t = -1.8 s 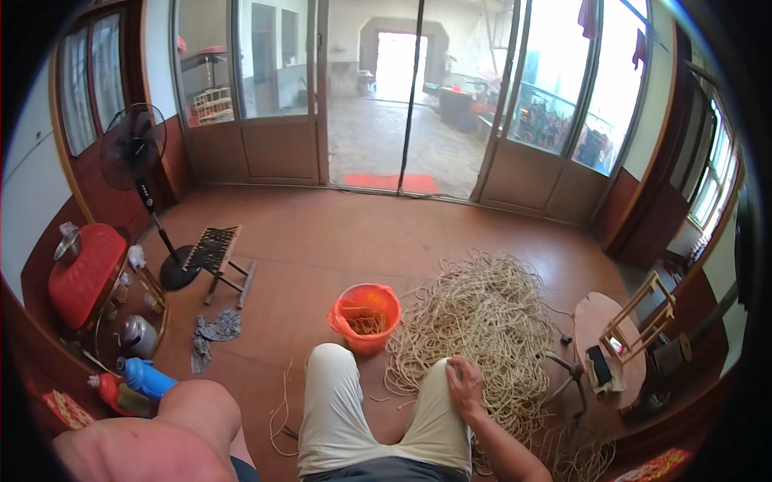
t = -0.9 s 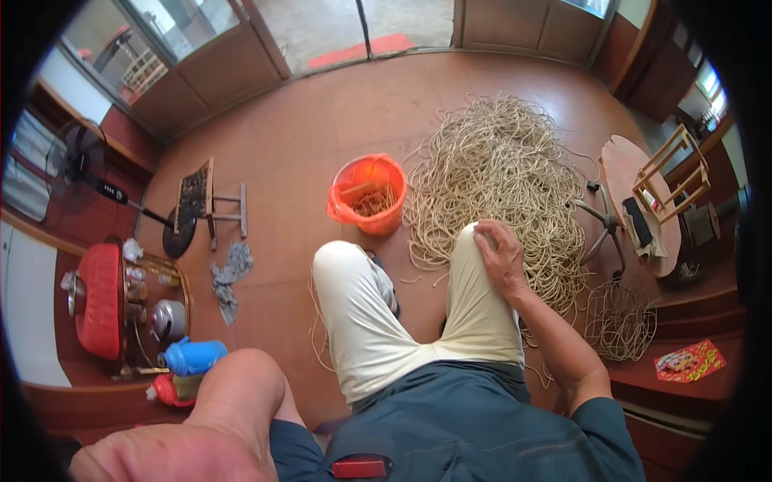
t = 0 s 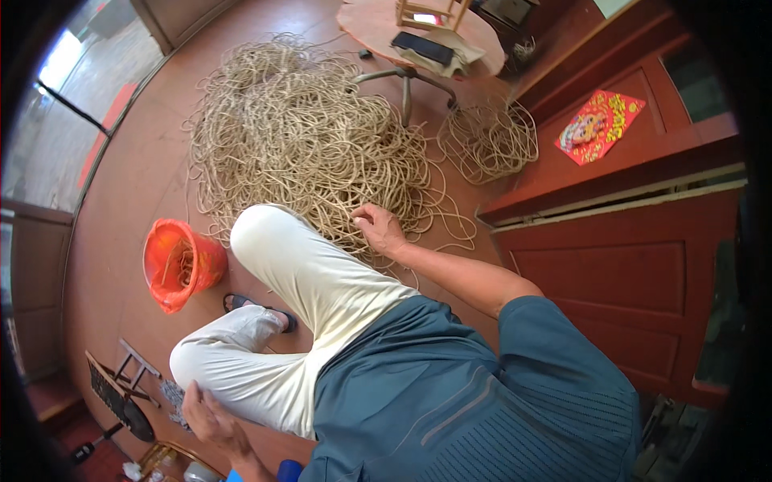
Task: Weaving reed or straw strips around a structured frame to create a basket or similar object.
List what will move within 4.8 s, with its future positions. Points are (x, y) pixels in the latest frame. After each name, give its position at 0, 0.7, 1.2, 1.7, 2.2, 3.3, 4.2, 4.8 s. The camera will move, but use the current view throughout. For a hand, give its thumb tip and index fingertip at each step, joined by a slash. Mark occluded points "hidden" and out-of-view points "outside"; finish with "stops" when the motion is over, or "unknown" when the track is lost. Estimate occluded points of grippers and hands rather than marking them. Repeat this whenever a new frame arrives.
wire basket frame: (489, 140) (489, 140) (489, 140) (489, 140) (489, 140) (219, 102) (230, 138) (207, 284)
purple and white cardboard box: hidden hidden hidden (360, 448) (360, 448) (382, 438) (416, 410) hidden
left hand: (204, 394)/(192, 382) (225, 396)/(210, 379) (228, 391)/(214, 373) (243, 384)/(223, 365) (245, 426)/(241, 419) (380, 405)/(384, 410) (388, 375)/(391, 377) (197, 397)/(211, 388)
right hand: (356, 220)/(355, 216) (433, 232)/(433, 228) (359, 213)/(356, 208) (320, 159)/(304, 157) (310, 149)/(299, 143) (211, 95)/(230, 91) (228, 116)/(223, 118) (231, 262)/(245, 260)

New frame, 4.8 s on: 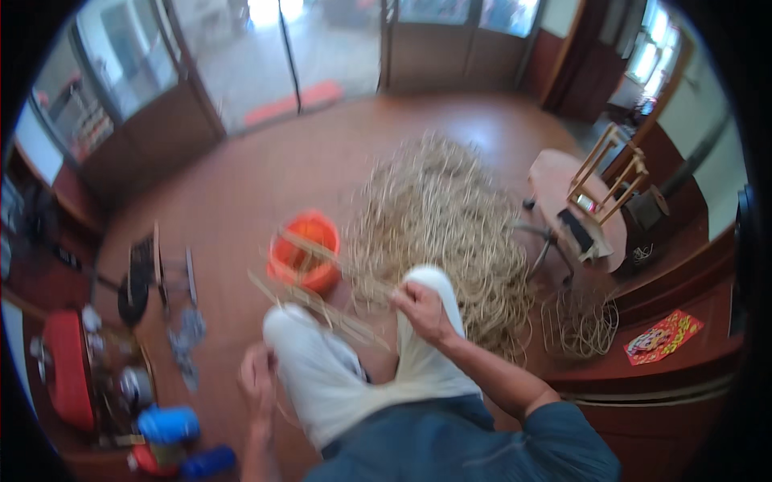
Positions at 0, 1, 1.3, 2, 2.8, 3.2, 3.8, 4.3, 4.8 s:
wire basket frame: (328, 289) (345, 318) (345, 322) (349, 317) (350, 316) (357, 317) stops
long straw cord: hidden hidden hidden hidden (464, 257) (478, 266) (393, 361) (346, 351) (371, 375)
left hand: (259, 352)/(273, 355) (313, 287)/(329, 293) (274, 311)/(289, 304) (271, 313)/(293, 315) (275, 318)/(301, 322) (296, 315)/(311, 308) (308, 373)/(307, 382) (97, 363)/(106, 365) (213, 321)/(210, 307)
right hand: (389, 293)/(394, 299) (398, 357)/(380, 355) (439, 319)/(431, 313) (455, 284)/(451, 274) (463, 268)/(460, 261) (481, 284)/(475, 283) (464, 309)/(463, 308) (518, 271)/(522, 277) (493, 290)/(495, 287)

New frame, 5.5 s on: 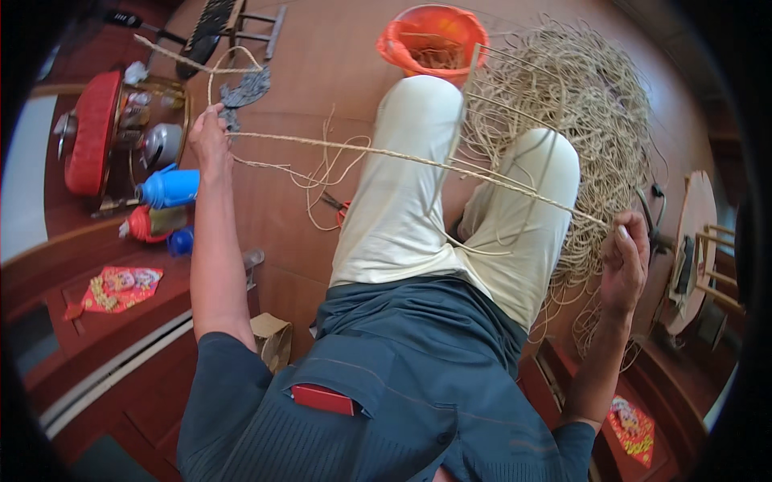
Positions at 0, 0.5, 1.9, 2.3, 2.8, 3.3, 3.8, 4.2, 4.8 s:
long straw cord: (362, 148) (319, 100) (303, 153) stops
left hand: (210, 102)/(222, 102) (156, 66)/(166, 61) (187, 136)/(187, 136) (331, 209)/(332, 206) (347, 193)/(338, 177) (344, 187)/(344, 180) (353, 187)/(352, 182) (340, 186)/(338, 180) (324, 162)/(324, 160)
right hand: (619, 229)/(616, 217) (611, 211)/(606, 197) (496, 137)/(485, 112) (494, 164)/(488, 123) (603, 191)/(604, 163) (612, 195)/(613, 170) (620, 200)/(620, 181) (616, 205)/(618, 183) (542, 219)/(559, 182)

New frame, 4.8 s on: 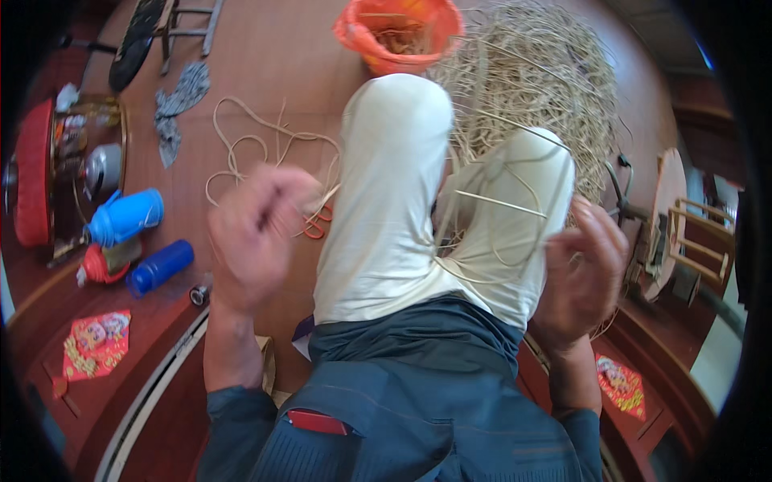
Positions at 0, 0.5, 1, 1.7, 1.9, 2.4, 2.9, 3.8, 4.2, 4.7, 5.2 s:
short straw cord: (326, 199) (467, 300) (491, 310) (493, 252) (485, 248) (480, 251) (478, 250) (487, 267) (482, 257) (481, 265) (411, 234)
left hand: (295, 195)/(294, 190) (417, 305)/(408, 297) (479, 325)/(491, 306) (498, 267)/(495, 256) (486, 258)/(491, 242) (482, 257)/(497, 236) (482, 257)/(490, 228) (485, 278)/(491, 270) (471, 242)/(479, 238) (461, 279)/(479, 266) (454, 296)/(477, 283)
right hand: (551, 244)/(576, 215) (512, 300)/(517, 292) (495, 311)/(502, 303) (508, 263)/(503, 252) (506, 261)/(500, 249) (505, 263)/(498, 250) (515, 264)/(504, 249) (507, 259)/(508, 249) (507, 259)/(512, 255) (509, 260)/(516, 259) (511, 259)/(518, 256)

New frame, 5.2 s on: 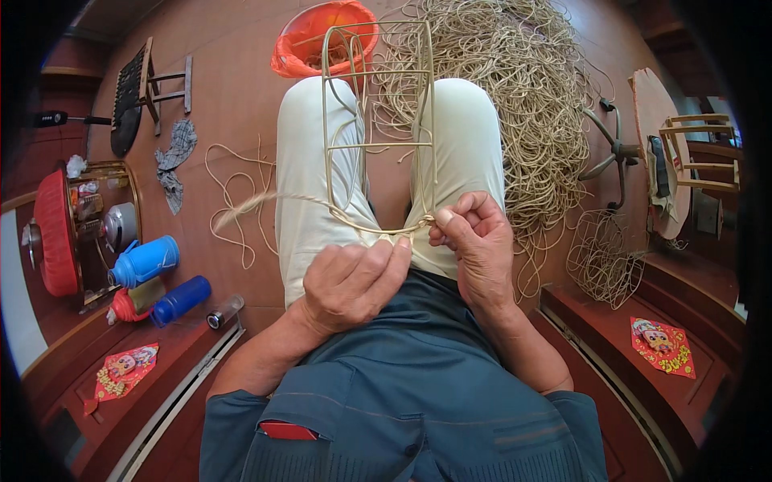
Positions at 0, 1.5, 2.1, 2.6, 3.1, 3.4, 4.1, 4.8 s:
short straw cord: (326, 207) (417, 207) (354, 171) (350, 179) (422, 243) (393, 231) (379, 169) (404, 238)
left hand: (389, 260)/(402, 240) (400, 193)/(392, 193) (333, 234)/(337, 215) (399, 251)/(402, 221) (427, 271)/(409, 281) (347, 238)/(353, 270) (332, 252)/(359, 232) (423, 253)/(414, 274)
right hand: (443, 211)/(456, 207) (440, 226)/(436, 208) (448, 227)/(430, 213) (449, 227)/(428, 212) (442, 224)/(431, 214) (429, 227)/(432, 216) (430, 227)/(423, 213) (429, 231)/(426, 220)

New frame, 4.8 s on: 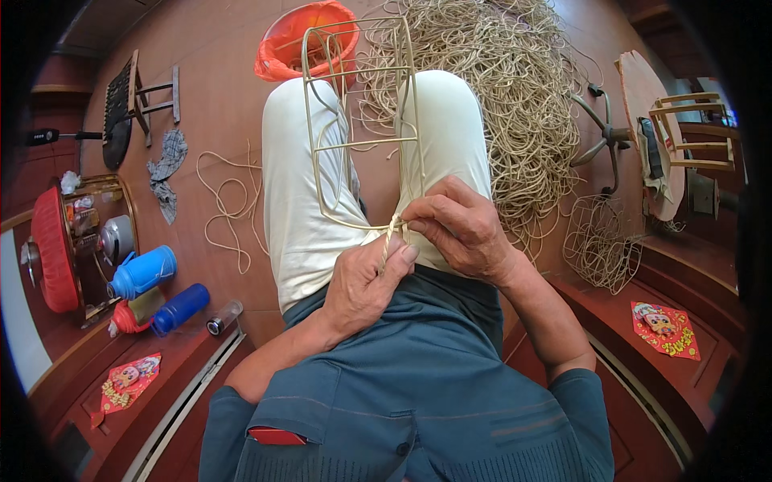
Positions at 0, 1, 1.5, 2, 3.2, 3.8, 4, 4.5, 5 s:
wire basket frame: (362, 124) (360, 123) (364, 126) (362, 125) (390, 118) (398, 108) stops
short straw cord: (391, 233) (334, 170) (386, 225) (403, 242) (354, 209) (374, 203) stops
left hand: (410, 246)/(403, 268) (285, 243)/(284, 235) (402, 246)/(401, 219) (401, 267)/(393, 292) (248, 212)/(251, 213) (313, 229)/(312, 226) (312, 239)/(308, 234) (301, 243)/(304, 241) (336, 236)/(339, 232)
right hand: (415, 224)/(411, 213) (403, 224)/(406, 211) (413, 226)/(404, 213) (418, 228)/(415, 200) (433, 219)/(429, 217) (447, 224)/(451, 220) (458, 222)/(451, 221) (453, 217)/(448, 218) (447, 223)/(453, 219)

